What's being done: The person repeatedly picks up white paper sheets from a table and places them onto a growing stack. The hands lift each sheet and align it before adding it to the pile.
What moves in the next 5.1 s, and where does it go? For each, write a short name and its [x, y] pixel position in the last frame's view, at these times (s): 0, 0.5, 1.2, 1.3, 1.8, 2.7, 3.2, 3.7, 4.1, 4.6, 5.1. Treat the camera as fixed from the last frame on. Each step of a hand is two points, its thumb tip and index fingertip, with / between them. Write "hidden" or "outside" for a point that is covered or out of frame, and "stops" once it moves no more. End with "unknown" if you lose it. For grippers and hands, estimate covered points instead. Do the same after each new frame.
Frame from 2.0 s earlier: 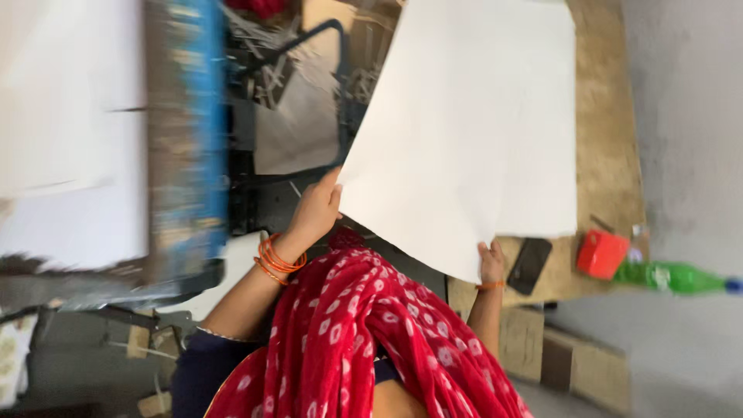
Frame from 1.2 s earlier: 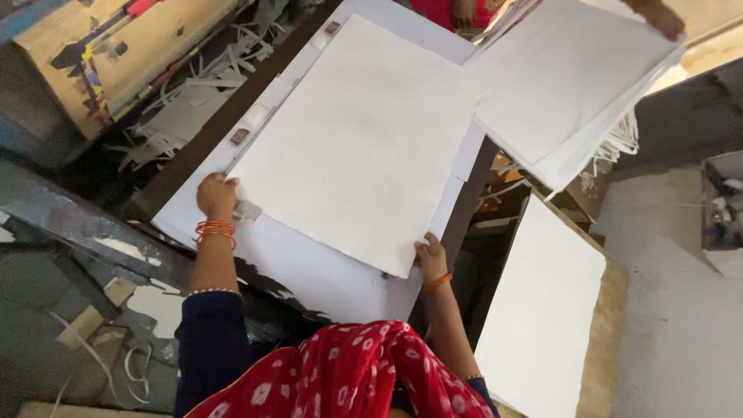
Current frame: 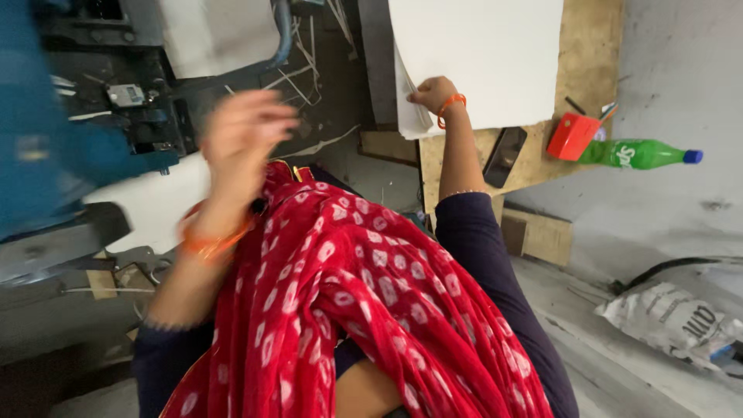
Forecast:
white paper sheet: [478, 56] [476, 66] outside outside outside outside outside stops
white paper sheet: hidden hidden hidden hidden outside outside outside [481, 26] [469, 53] [463, 64] [438, 8]
left hand: [275, 133]/[270, 104] [404, 117]/[409, 106] [391, 105]/[389, 90] [364, 106]/[363, 92] [284, 72]/[287, 46] outside unknown
right hand: [403, 97]/[414, 94] [387, 102]/[404, 101] [418, 93]/[417, 76] [432, 96]/[439, 81] [454, 120]/[460, 105] outside [384, 6]/[397, 5] [399, 90]/[413, 86] [385, 100]/[411, 95] [385, 103]/[401, 94] [477, 107]/[492, 100]

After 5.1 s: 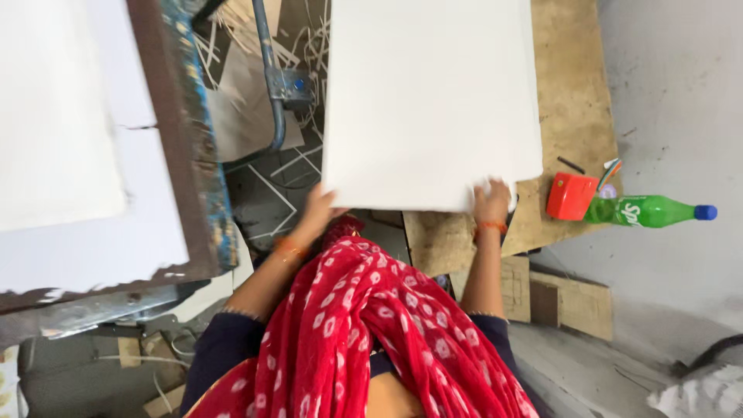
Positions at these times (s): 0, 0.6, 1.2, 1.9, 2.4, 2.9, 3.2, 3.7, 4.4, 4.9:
white paper sheet: [427, 99] [330, 53] [60, 37] hidden hidden hidden outside outside outside hidden
white paper sheet: hidden [473, 65] [473, 65] [460, 75] [456, 132] [445, 94] [414, 78] [347, 42] [80, 21] [44, 90]
left hand: [340, 188]/[345, 180] [150, 138]/[157, 109] outside unknown
right hand: [469, 181]/[483, 174] [414, 159]/[420, 138] [206, 83]/[206, 71] [378, 158]/[409, 147] [384, 170]/[397, 161] [403, 156]/[408, 151] [475, 186]/[484, 183] [418, 160]/[424, 140] [220, 92]/[217, 75] [362, 97]/[373, 94]

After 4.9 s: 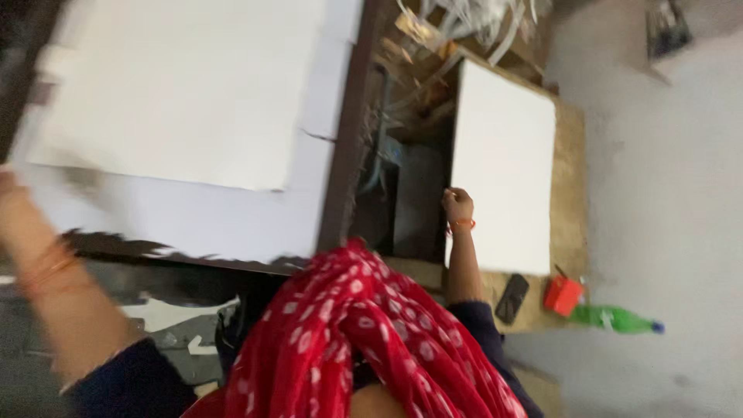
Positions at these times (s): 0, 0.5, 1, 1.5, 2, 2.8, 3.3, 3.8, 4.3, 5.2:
white paper sheet: [503, 168] [481, 218] [477, 231] [476, 226] [457, 187] [264, 58] [215, 104] stops
white paper sheet: hidden hidden hidden hidden hidden [503, 174] [503, 174] [499, 208] [492, 229] [481, 219]
right hand: [442, 187]/[446, 187] [422, 244]/[443, 240] [420, 247]/[437, 243] [425, 243]/[436, 235] [473, 284]/[475, 282] [355, 132]/[351, 123] [446, 174]/[449, 173] [434, 236]/[444, 233] [425, 241]/[440, 241] [430, 239]/[439, 236]

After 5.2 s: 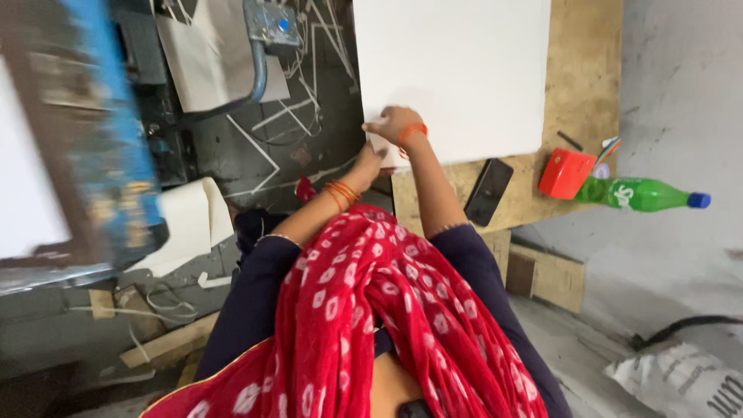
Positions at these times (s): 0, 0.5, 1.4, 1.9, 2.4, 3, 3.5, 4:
white paper sheet: [453, 75] [417, 46] outside outside outside outside outside hidden
white paper sheet: hidden hidden outside outside [452, 68] [451, 79] [447, 37] [422, 26]
left hand: [389, 145]/[391, 137] [310, 133]/[314, 115] outside unknown
right hand: [366, 126]/[385, 118] [456, 171]/[457, 167] outside [316, 5]/outside [381, 120]/[399, 117] [369, 125]/[386, 122] [411, 109]/[420, 105] [456, 149]/[463, 143]

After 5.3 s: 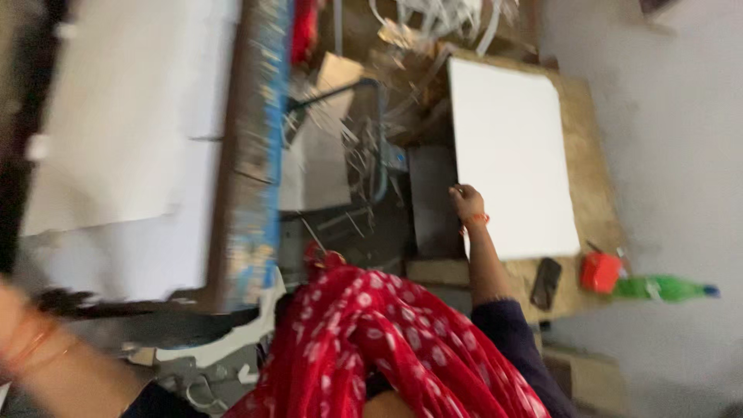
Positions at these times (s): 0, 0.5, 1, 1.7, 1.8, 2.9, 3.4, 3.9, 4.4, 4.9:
white paper sheet: [513, 160] [511, 208] [518, 196] [474, 178] [491, 176] [237, 106] [201, 151] stops
white paper sheet: hidden hidden hidden hidden hidden [502, 161] [509, 162] [509, 217] [517, 225] [516, 208]
right hand: [447, 189]/[455, 186] [449, 237]/[459, 240] [444, 236]/[451, 230] [499, 257]/[509, 257] [499, 251]/[500, 248] [366, 159]/[366, 148] [450, 208]/[466, 206] [445, 244]/[458, 232] [435, 246]/[452, 240] [455, 236]/[460, 228]

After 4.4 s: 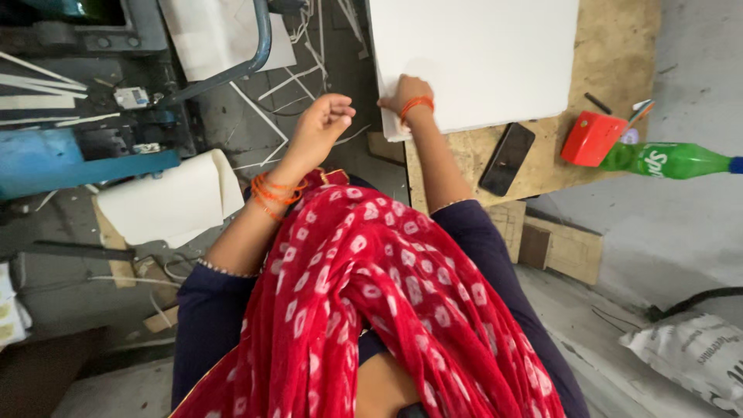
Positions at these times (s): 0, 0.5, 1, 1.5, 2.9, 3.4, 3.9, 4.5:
white paper sheet: [476, 60] [477, 29] outside outside hidden hidden hidden hidden
white paper sheet: hidden hidden hidden outside [480, 11] [469, 39] [399, 37] [339, 10]
left hand: [347, 116]/[347, 99] [403, 110]/[406, 95] [315, 84]/[320, 65] outside unknown
right hand: [374, 105]/[401, 92] [399, 86]/[414, 72] [463, 125]/[469, 119] outside [390, 81]/[416, 71] [378, 88]/[396, 74] [445, 132]/[463, 121] [442, 110]/[449, 92]

